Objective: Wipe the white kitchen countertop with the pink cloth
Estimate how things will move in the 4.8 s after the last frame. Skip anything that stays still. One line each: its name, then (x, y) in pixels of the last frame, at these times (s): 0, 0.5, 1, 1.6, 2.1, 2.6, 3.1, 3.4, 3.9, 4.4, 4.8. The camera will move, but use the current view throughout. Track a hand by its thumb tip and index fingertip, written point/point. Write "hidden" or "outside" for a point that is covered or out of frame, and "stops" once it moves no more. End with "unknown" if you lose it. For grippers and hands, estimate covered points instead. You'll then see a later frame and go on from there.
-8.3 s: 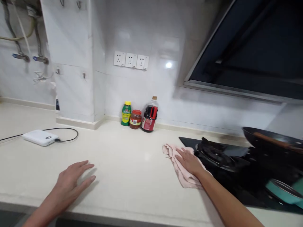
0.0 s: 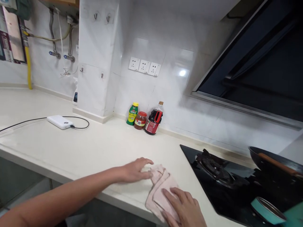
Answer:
pink cloth: (162, 192) (179, 167) (166, 163) (150, 158) (189, 204) (93, 179) (154, 198) (168, 196) (191, 194) (183, 197) (173, 186)
left hand: (152, 178)/(154, 165) (118, 148)/(121, 145) (115, 137)/(117, 136) (110, 134)/(111, 138) (115, 140)/(116, 142) (90, 162)/(97, 158) (95, 165)/(98, 161) (97, 166)/(100, 160) (96, 167)/(99, 162) stops
right hand: (166, 211)/(163, 192) (179, 171)/(179, 166) unknown

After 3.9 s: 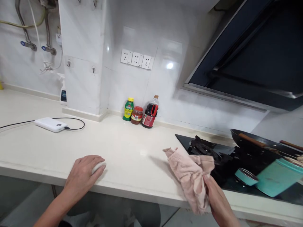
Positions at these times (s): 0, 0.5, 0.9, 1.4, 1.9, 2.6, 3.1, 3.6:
pink cloth: (192, 175) (185, 179) (178, 172) (152, 151) (169, 181) (107, 183) (192, 202) (175, 203)
right hand: (207, 178)/(204, 172) (192, 173)/(195, 172) (177, 165)/(181, 169) (174, 146)/(171, 146) (189, 180)/(187, 171) (96, 199)/(99, 176) (204, 212)/(200, 197) (186, 209)/(180, 194)

